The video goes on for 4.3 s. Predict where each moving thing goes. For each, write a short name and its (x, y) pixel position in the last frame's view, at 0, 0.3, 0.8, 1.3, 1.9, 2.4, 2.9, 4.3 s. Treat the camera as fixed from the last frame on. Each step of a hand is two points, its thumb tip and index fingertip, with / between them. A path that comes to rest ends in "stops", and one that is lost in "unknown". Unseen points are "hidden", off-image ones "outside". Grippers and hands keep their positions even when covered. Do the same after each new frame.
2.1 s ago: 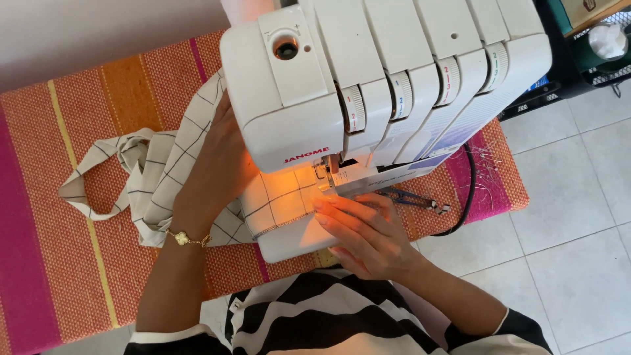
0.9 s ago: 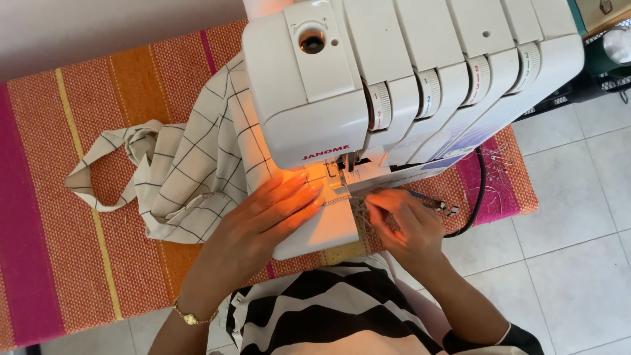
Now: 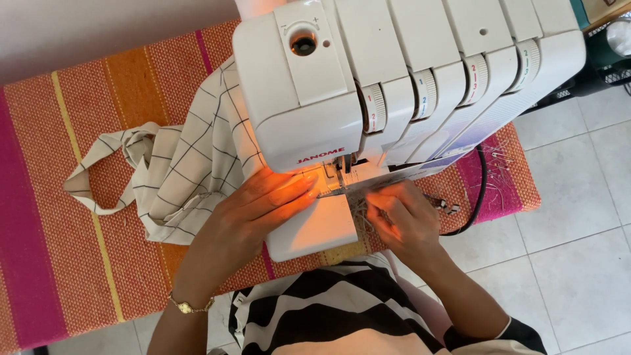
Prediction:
cream checked fabric piece with straps: (192, 168) (192, 167) (192, 166) (192, 163) (189, 165) (186, 166) (185, 165) (143, 188)
blue thread snips: (434, 202) (434, 202) (434, 202) (434, 202) (434, 202) (424, 192) (417, 197) (403, 210)
left hand: (285, 207)/(313, 194) (274, 197)/(307, 187) (272, 190)/(303, 177) (276, 189)/(298, 173) (296, 178)/(288, 180) (272, 165)/(287, 159) (263, 152)/(282, 135) (207, 163)/(203, 112)
right hand: (379, 193)/(373, 198) (378, 192)/(372, 198) (386, 194)/(383, 202) (413, 215)/(416, 219) (423, 202)/(422, 197) (422, 202)/(417, 188) (437, 200)/(430, 191) (434, 217)/(409, 198)

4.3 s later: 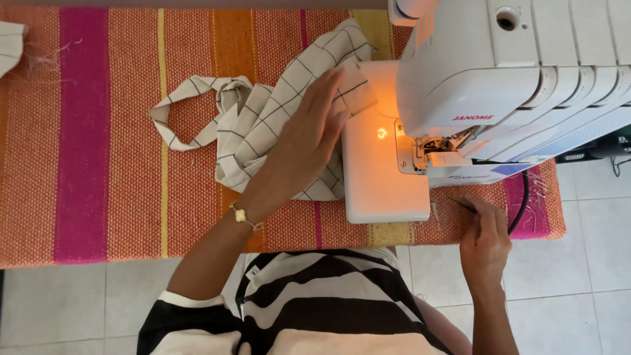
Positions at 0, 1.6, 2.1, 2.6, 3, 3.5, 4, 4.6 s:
cream checked fabric piece with straps: (271, 123) (295, 140) (284, 126) (271, 148) (278, 148) (287, 99) (293, 136) (274, 151)
left hand: (344, 113)/(342, 71) (334, 71)/(365, 66) (318, 76)/(339, 59) (320, 131)/(321, 113) (326, 136)/(333, 136) (366, 174)/(373, 170) (237, 111)/(221, 104) (198, 187)/(204, 192)

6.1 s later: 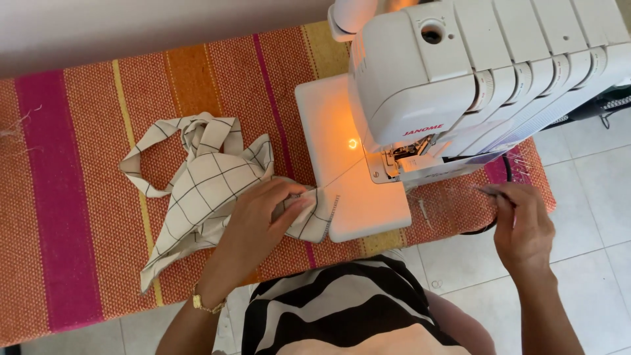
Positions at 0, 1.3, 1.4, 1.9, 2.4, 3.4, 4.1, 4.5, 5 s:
cream checked fabric piece with straps: (217, 189) (220, 187) (221, 187) (222, 186) (224, 188) (88, 195) (127, 224) stops
blue thread snips: (490, 191) (345, 187) (344, 187) (347, 187) (346, 188) (455, 205) (448, 196) (454, 197) (454, 197)
white thread tail: (340, 174) (354, 167) (355, 167) hidden hidden hidden hidden hidden hidden
left hand: (308, 200)/(310, 195) (321, 194)/(316, 202) (321, 194)/(317, 201) (321, 194)/(317, 201) (323, 196)/(317, 203) (121, 157)/(116, 153) (346, 157)/(336, 161) (347, 99)/(356, 96) (368, 43)/(385, 19)
right hand: (498, 194)/(494, 189) (353, 189)/(362, 198) (352, 190)/(362, 201) (360, 192)/(370, 204) (362, 189)/(369, 206) (455, 211)/(463, 196) (446, 207)/(449, 210) (471, 207)/(479, 193) (508, 172)/(513, 160)

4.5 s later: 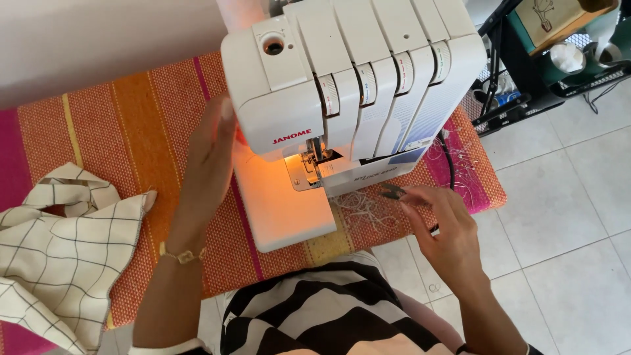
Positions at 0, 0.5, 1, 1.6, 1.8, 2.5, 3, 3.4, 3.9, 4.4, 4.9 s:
white hinged serger front cover: (375, 170) (375, 170) (375, 170) (375, 170) (375, 170) (375, 170) (375, 170) (374, 168) (388, 184) (399, 197) (411, 196)
left hand: (225, 110)/(254, 106) (211, 56)/(260, 31) (268, 156)/(252, 102) (263, 162)/(252, 127) (260, 158)/(249, 128) (257, 150)/(250, 142) (240, 157)/(219, 163) (250, 153)/(238, 135) (273, 149)/(265, 118) (263, 164)/(253, 150) (257, 162)/(245, 165)
right hand: (401, 205)/(405, 190) (434, 166)/(435, 154) (436, 162)/(443, 143) (342, 179)/(323, 165) (341, 182)/(322, 154) (337, 184)/(325, 154) (458, 161)/(453, 157) (396, 170)/(400, 148) (404, 179)/(421, 162) (433, 204)/(418, 182) (436, 199)/(434, 182)

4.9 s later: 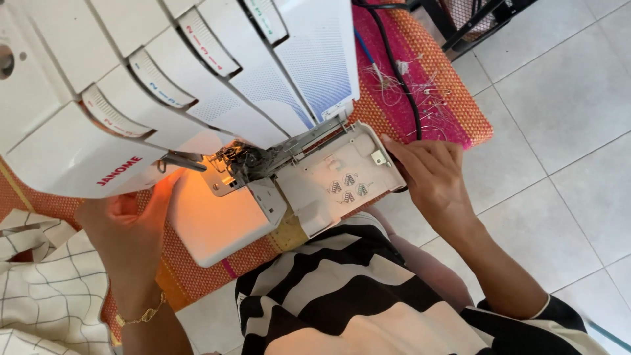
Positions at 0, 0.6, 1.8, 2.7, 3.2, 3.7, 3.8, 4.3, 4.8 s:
blue-handled paintbrush: (365, 49) (365, 49) (418, 179) outside (511, 169) (564, 195) (506, 206) (321, 193) (312, 191)
left hand: (174, 171)/(158, 180) (177, 179)/(160, 179) (162, 186)/(154, 204) (413, 112)/(432, 80) (367, 143)/(380, 120) (382, 168)/(434, 118) (374, 207)/(386, 193) (190, 177)/(182, 177) (178, 175)/(158, 186)
right hand: (398, 156)/(389, 140) (402, 94)/(401, 88) (412, 174)/(409, 178) outside (538, 206)/(512, 198) (588, 239)/(561, 208) (543, 231)/(526, 219) (349, 193)/(322, 194) (334, 202)/(311, 195)

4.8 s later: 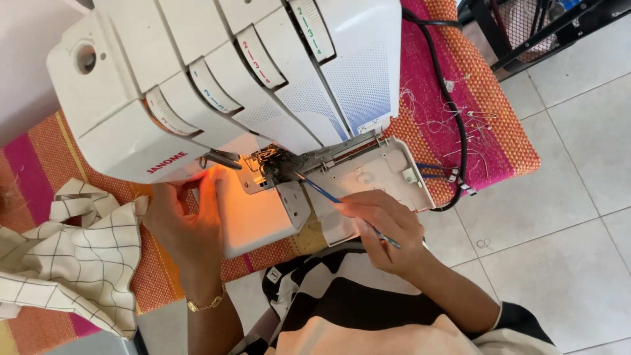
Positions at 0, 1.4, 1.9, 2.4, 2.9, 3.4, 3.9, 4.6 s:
blue-handled paintbrush: (340, 204) hidden (594, 96) (521, 153) (519, 155) (398, 270) (365, 278) (389, 269)
white thread tail: hidden (211, 169) (197, 178) (255, 157) (234, 172) (207, 178) (194, 187) (197, 187)
left hand: (215, 170)/(197, 179) (170, 177)/(167, 177) (119, 204)/(118, 199) (247, 166)/(237, 177) (196, 188)/(197, 195) (139, 197)/(135, 192) (97, 210)/(90, 201) (59, 78)/(63, 69)

